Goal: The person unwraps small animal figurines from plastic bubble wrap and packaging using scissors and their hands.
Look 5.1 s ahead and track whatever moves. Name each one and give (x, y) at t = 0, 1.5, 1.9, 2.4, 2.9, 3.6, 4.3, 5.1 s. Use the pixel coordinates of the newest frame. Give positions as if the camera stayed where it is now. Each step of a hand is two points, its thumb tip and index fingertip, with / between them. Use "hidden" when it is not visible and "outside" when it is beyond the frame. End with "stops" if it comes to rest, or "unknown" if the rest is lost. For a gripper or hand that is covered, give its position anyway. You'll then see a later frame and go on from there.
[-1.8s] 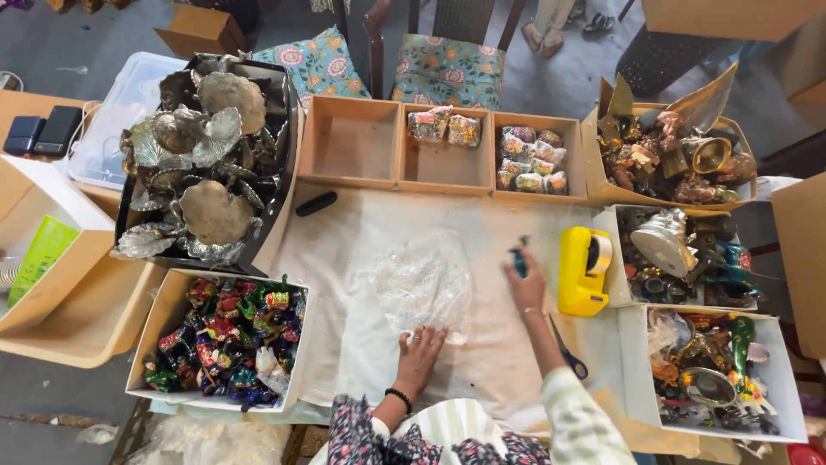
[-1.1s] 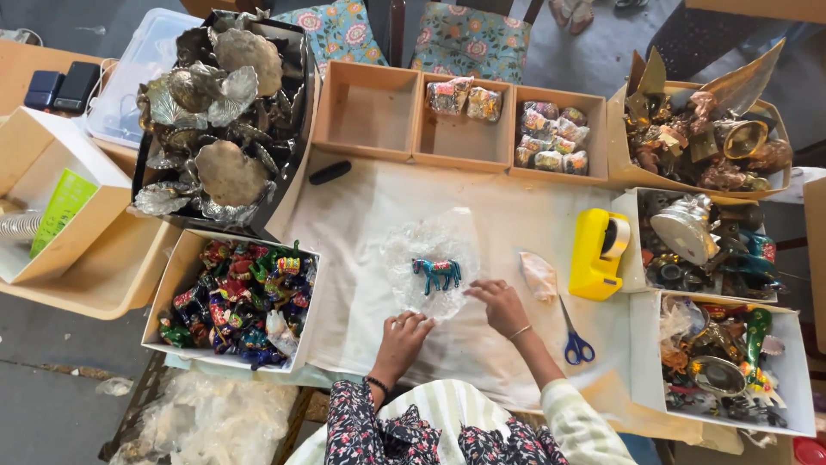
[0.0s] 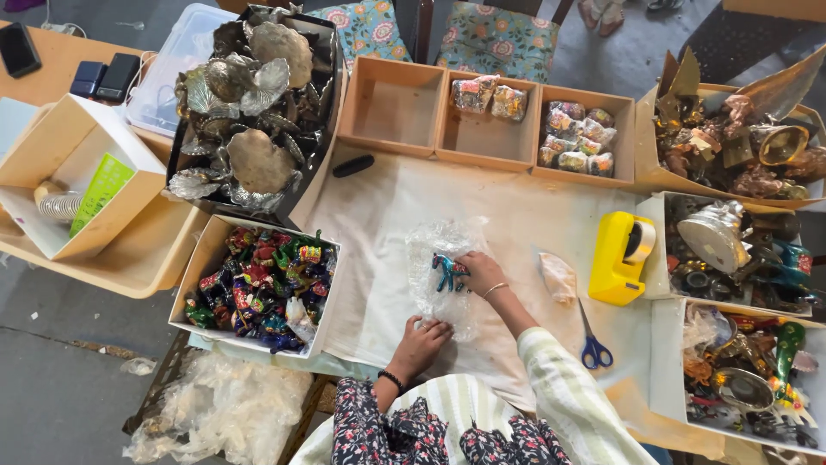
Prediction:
teal horse figurine: (449, 271) (490, 271) (488, 249) (440, 245) (441, 222) stops
clear bubble wrap sheet: (443, 274) (438, 251) (440, 240) (433, 250) (437, 248) (448, 238) (439, 238) (434, 242)
blue-handled scissors: (591, 342) (591, 342) (591, 342) (591, 342) (591, 342) (597, 333) (459, 324) (449, 315)
left hand: (438, 342)/(451, 331) (390, 254)/(387, 241) (458, 288)/(463, 275) (455, 293)/(457, 284) (468, 295)/(471, 273) (479, 276)/(487, 264) (424, 275)/(434, 288) (435, 278)/(436, 284)
right hand: (460, 280)/(456, 260) (493, 258)/(497, 255) (490, 251)/(501, 231) (453, 261)/(440, 241) (599, 351)/(609, 333) (590, 344)/(608, 344) (466, 329)/(461, 332) (456, 317)/(451, 327)

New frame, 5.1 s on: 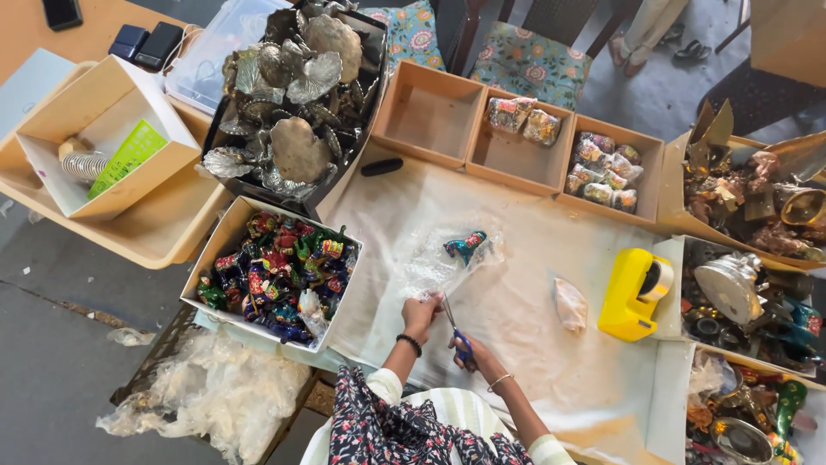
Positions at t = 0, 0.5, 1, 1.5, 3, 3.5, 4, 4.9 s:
blue-handled scissors: (458, 336) (444, 329) (447, 325) (445, 316) (441, 317) (437, 310) (436, 300) (438, 291)
left hand: (442, 294)/(441, 301) (436, 300)/(432, 304) (434, 296)/(431, 298) (434, 295)/(428, 297) (427, 295)/(424, 294) (428, 293)/(426, 296) stops
right hand: (458, 336)/(451, 346) (440, 332)/(443, 341) (443, 332)/(442, 338) (445, 321)/(441, 329) (438, 322)/(438, 330) (434, 319)/(432, 321) (437, 306)/(433, 313) (437, 295)/(438, 304)

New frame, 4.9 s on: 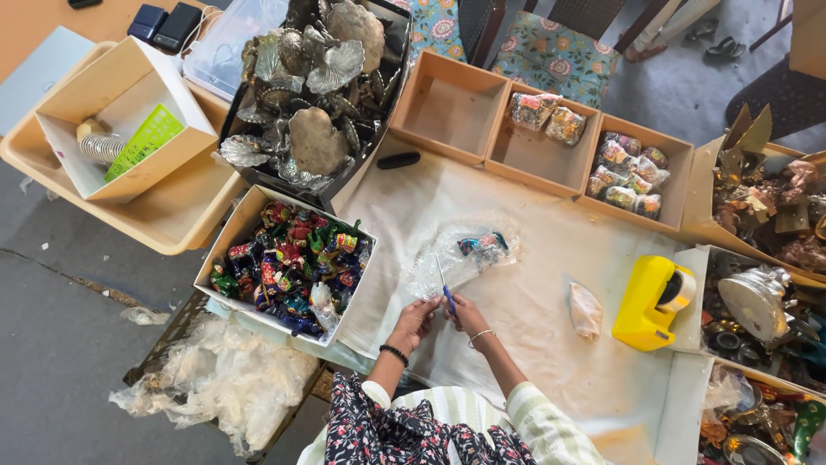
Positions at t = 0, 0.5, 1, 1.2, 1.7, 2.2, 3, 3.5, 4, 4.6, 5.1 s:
clear bubble wrap sheet: (462, 256) (464, 253) (466, 251) (466, 251) (467, 250) (470, 249) (466, 247) (475, 260) (499, 287) (508, 290) (508, 290)
blue-handled scissors: (447, 293) (445, 283) (446, 274) (443, 272) (441, 260) (440, 254) (433, 249) (488, 348) (520, 365) (479, 332) (466, 337)
small clear plastic scrap: hidden hidden hidden hidden hidden hidden hidden (412, 303) (453, 305) (457, 281) (427, 302)
left hand: (437, 298)/(435, 302) (439, 301)/(434, 307) (440, 302)/(435, 307) (441, 304)/(437, 306) (442, 305)/(437, 308) (440, 305)/(436, 309) (436, 301)/(432, 303) (409, 313)/(408, 309) (476, 315)/(460, 309) (470, 297)/(457, 272) (430, 307)/(425, 299)
right hand: (445, 296)/(446, 306) (444, 285)/(444, 297) (446, 273)/(439, 281) (440, 276)/(437, 282) (438, 264)/(436, 271) (443, 255)/(437, 266) (427, 248)/(425, 256) (489, 360)/(485, 349) (519, 382)/(523, 369) (476, 327)/(470, 334) (465, 338)/(456, 345)

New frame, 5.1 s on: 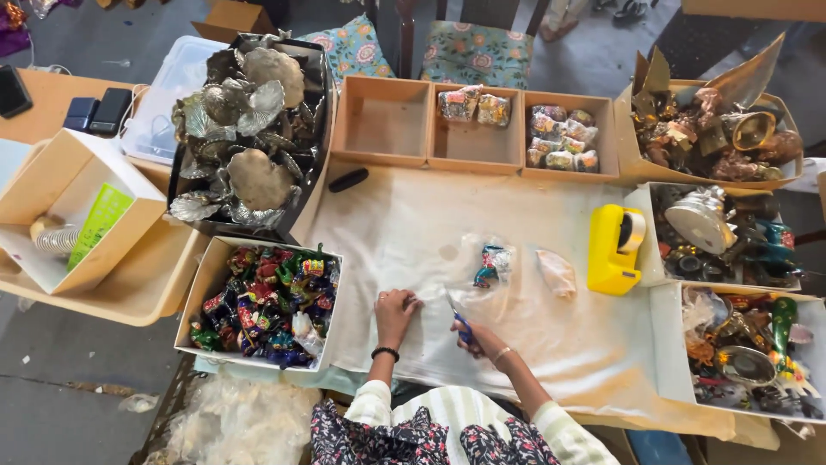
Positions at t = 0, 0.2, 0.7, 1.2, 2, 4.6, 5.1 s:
teal horse figurine: (492, 265) (479, 258) (452, 230) stops
clear bubble wrap sheet: (488, 271) (475, 258) (448, 221) stops
blue-handled scissors: (461, 322) (478, 281) (491, 330) (588, 334) stops
small clear plastic scrap: (416, 298) (417, 298) (418, 293) (433, 294) (584, 359) hidden hidden
left hand: (420, 303)/(413, 297) (417, 303)/(413, 298) (414, 303)/(409, 298) (435, 290)/(431, 286) (623, 377)/(635, 359) unknown
right hand: (459, 323)/(454, 332) (480, 283)/(470, 287) (488, 335)/(488, 339) (575, 335)/(569, 327) (591, 368)/(591, 361) (648, 275)/(664, 288) (660, 293)/(676, 300)

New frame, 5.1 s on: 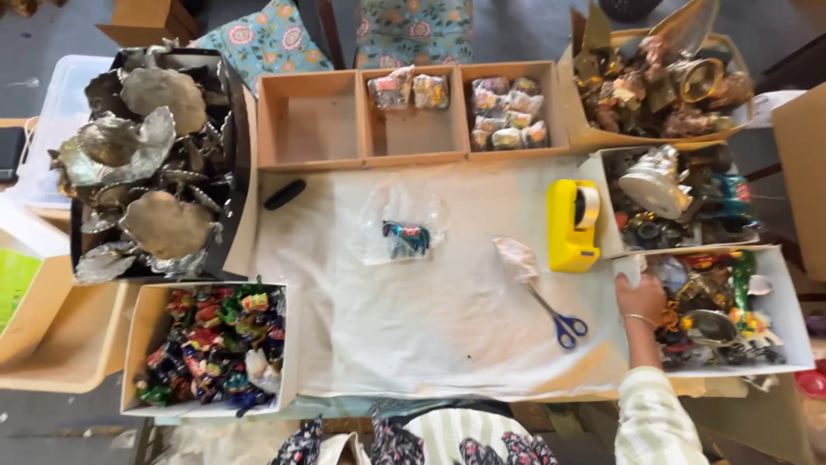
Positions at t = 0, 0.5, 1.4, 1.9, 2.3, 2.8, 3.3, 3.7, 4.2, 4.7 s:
teal horse figurine: (407, 236) (407, 236) (405, 254) (432, 259) (394, 275) (401, 273) (401, 273) (406, 269) stops
clear bubble wrap sheet: (401, 225) (401, 225) (394, 252) (405, 270) (407, 266) (410, 274) (411, 257) (413, 258) (408, 262) (423, 267)
right hand: (620, 272)/(636, 276) (606, 268)/(619, 271) (406, 267)/(404, 243) (431, 248)/(424, 246) (400, 289)/(385, 281) (458, 317)/(436, 311) (445, 270)/(449, 266) (442, 268)/(449, 262) (409, 242)/(406, 215) (405, 242)/(403, 238)

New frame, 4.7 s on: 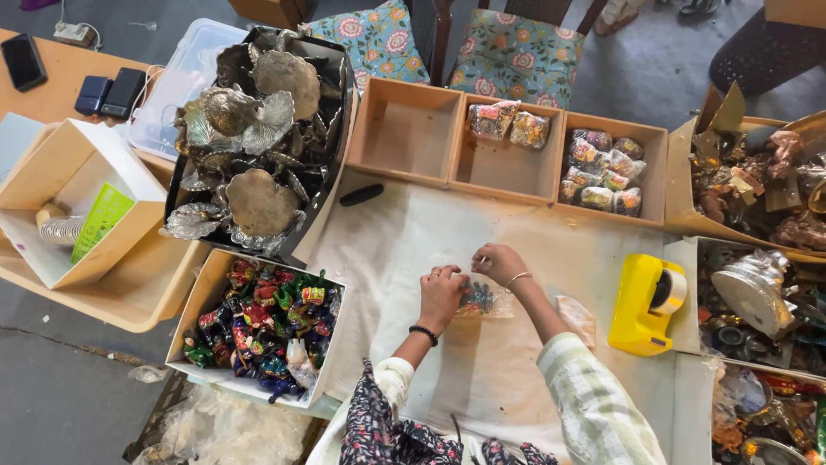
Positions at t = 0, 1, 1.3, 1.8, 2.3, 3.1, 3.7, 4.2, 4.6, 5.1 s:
clear bubble wrap sheet: (480, 294) (479, 297) (478, 296) (471, 296) (463, 286) (450, 291) (473, 302) (466, 291) (461, 289) (465, 284)
strip of clear tape: hidden hidden hidden hidden hidden hidden hidden hidden (637, 318) (665, 326)
left hand: (465, 288)/(468, 279) (466, 295)/(465, 290) (464, 289)/(462, 287) (461, 285)/(457, 286) (462, 276)/(455, 279) (453, 314)/(452, 293) (459, 315)/(463, 307) (455, 308)/(455, 310) (453, 304)/(451, 310) (455, 301)/(452, 308)
right hand: (476, 266)/(475, 262) (480, 273)/(479, 267) (477, 279)/(476, 273) (474, 297)/(473, 290) (472, 302)/(471, 295) (466, 309)/(466, 306) (560, 360)/(560, 352) (645, 321)/(646, 322) (636, 321)/(640, 321) (664, 337)/(670, 335)

